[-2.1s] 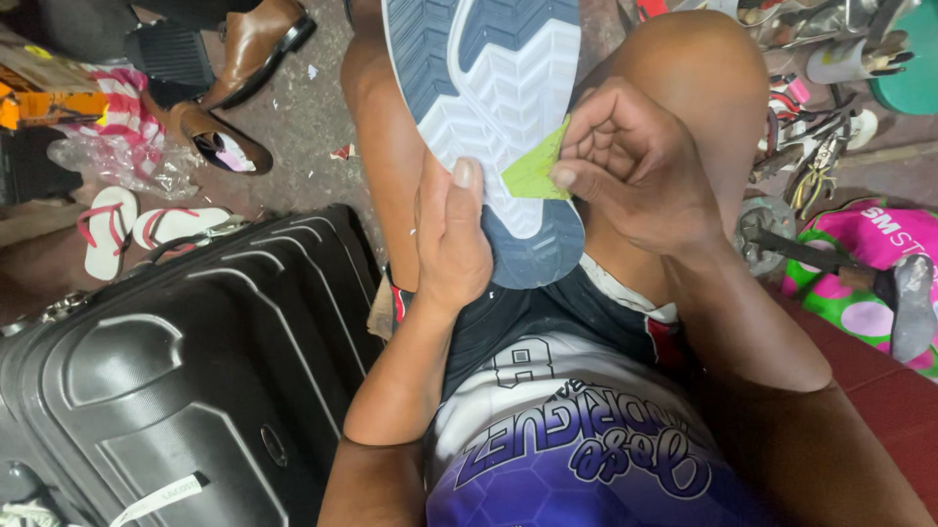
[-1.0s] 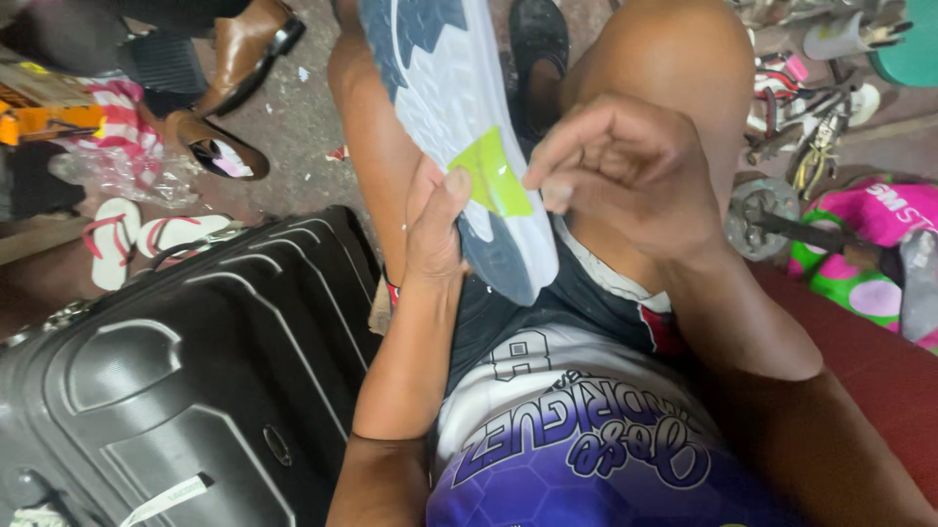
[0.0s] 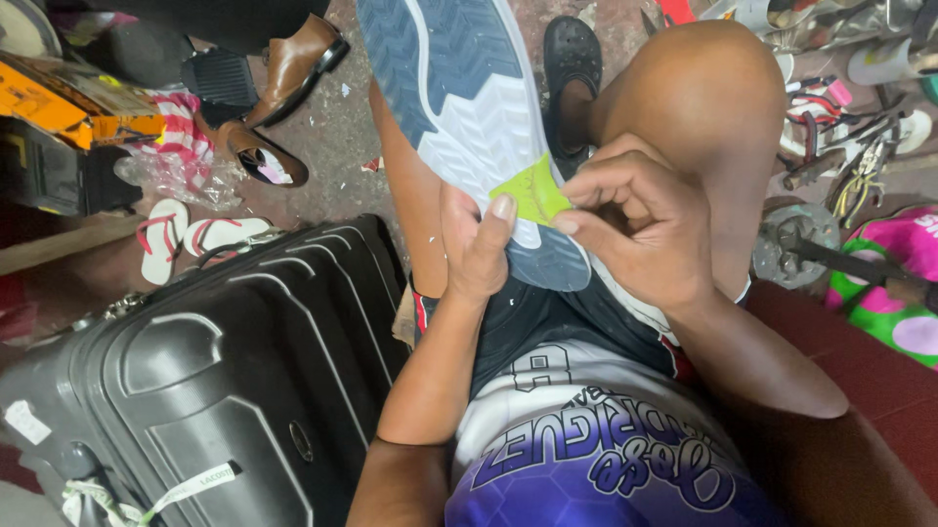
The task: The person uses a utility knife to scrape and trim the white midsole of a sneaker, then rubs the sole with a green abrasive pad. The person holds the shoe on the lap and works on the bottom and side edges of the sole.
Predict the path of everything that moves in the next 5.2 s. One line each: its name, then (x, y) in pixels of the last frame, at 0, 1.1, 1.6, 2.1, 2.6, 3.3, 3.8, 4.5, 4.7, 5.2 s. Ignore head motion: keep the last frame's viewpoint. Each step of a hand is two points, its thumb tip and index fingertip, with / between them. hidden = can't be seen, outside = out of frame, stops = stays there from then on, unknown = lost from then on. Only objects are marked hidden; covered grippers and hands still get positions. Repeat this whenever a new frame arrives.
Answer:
white and blue sneaker sole: (476, 124) (540, 130) (540, 131) (529, 137) (505, 140) (503, 148) (495, 149) (516, 153) stops
lime green flexible piece: (533, 193) (564, 195) (568, 201) (559, 196) (549, 195) (529, 207) (529, 199) (536, 197) (534, 196) (532, 191)
left hand: (506, 203)/(488, 135) (523, 205)/(490, 145) (502, 191)/(500, 147) (510, 200)/(489, 142) (530, 198)/(509, 153) (493, 198)/(515, 143) (493, 189)/(503, 128) (502, 187)/(518, 133) (501, 186)/(521, 139) (498, 182)/(528, 144)
right hand: (559, 214)/(573, 188) (580, 196)/(599, 154) (577, 203)/(599, 171) (576, 192)/(601, 163) (558, 216)/(579, 158) (576, 208)/(539, 188) (552, 241)/(551, 190) (552, 225)/(558, 200) (552, 222)/(560, 200) (542, 213)/(551, 196)

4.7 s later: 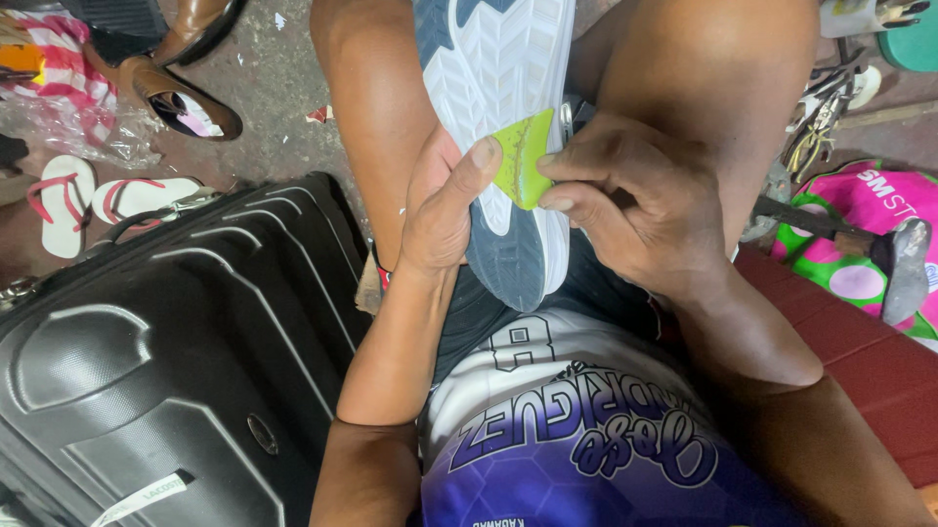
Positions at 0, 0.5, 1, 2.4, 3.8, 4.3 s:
white and blue sneaker sole: (501, 102) (504, 103) (488, 98) (431, 128) (534, 201) (562, 144)
lime green flexible piece: (522, 158) (519, 152) (506, 164) (537, 172) (559, 219) (547, 191)
left hand: (484, 147)/(502, 86) (479, 141)/(510, 92) (459, 143)/(495, 85) (487, 277)/(467, 175) (547, 227)/(519, 187) (534, 200)/(499, 189)
right hand: (543, 191)/(555, 166) (533, 181)/(546, 161) (564, 185)/(558, 115) (528, 203)/(523, 156) (581, 238)/(537, 145) (652, 196)/(686, 177)

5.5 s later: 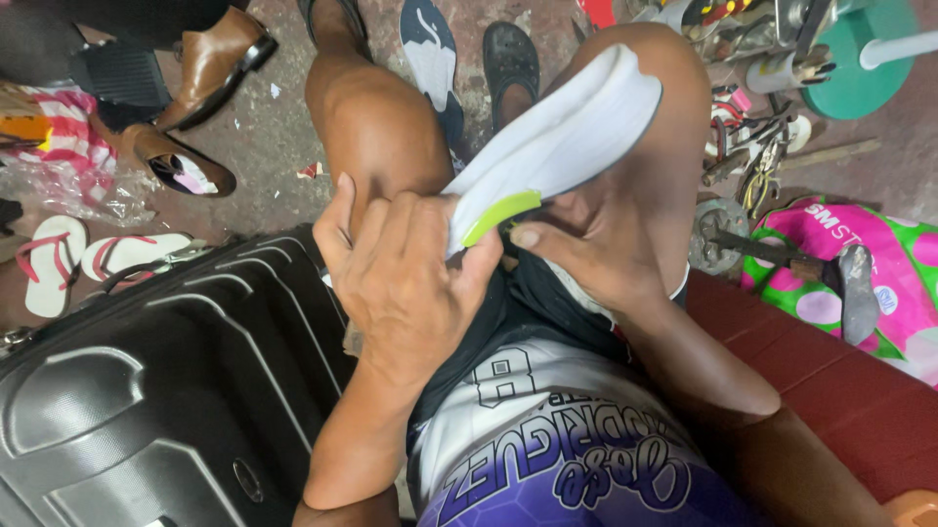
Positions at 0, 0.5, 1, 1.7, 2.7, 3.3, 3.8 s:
white and blue sneaker sole: (510, 173) (504, 176) (507, 193) (494, 194) outside outside outside
lime green flexible piece: (501, 215) (503, 210) (503, 237) (509, 234) (510, 16) outside outside
left hand: (495, 226)/(454, 209) (505, 223)/(463, 211) (510, 239)/(482, 213) (510, 240)/(478, 226) (527, 30)/outside outside outside
right hand: (522, 228)/(551, 129) (509, 208)/(497, 146) (514, 248)/(520, 137) (517, 235)/(512, 146) (536, 39)/outside (659, 104)/(623, 78) (563, 133)/(544, 131)

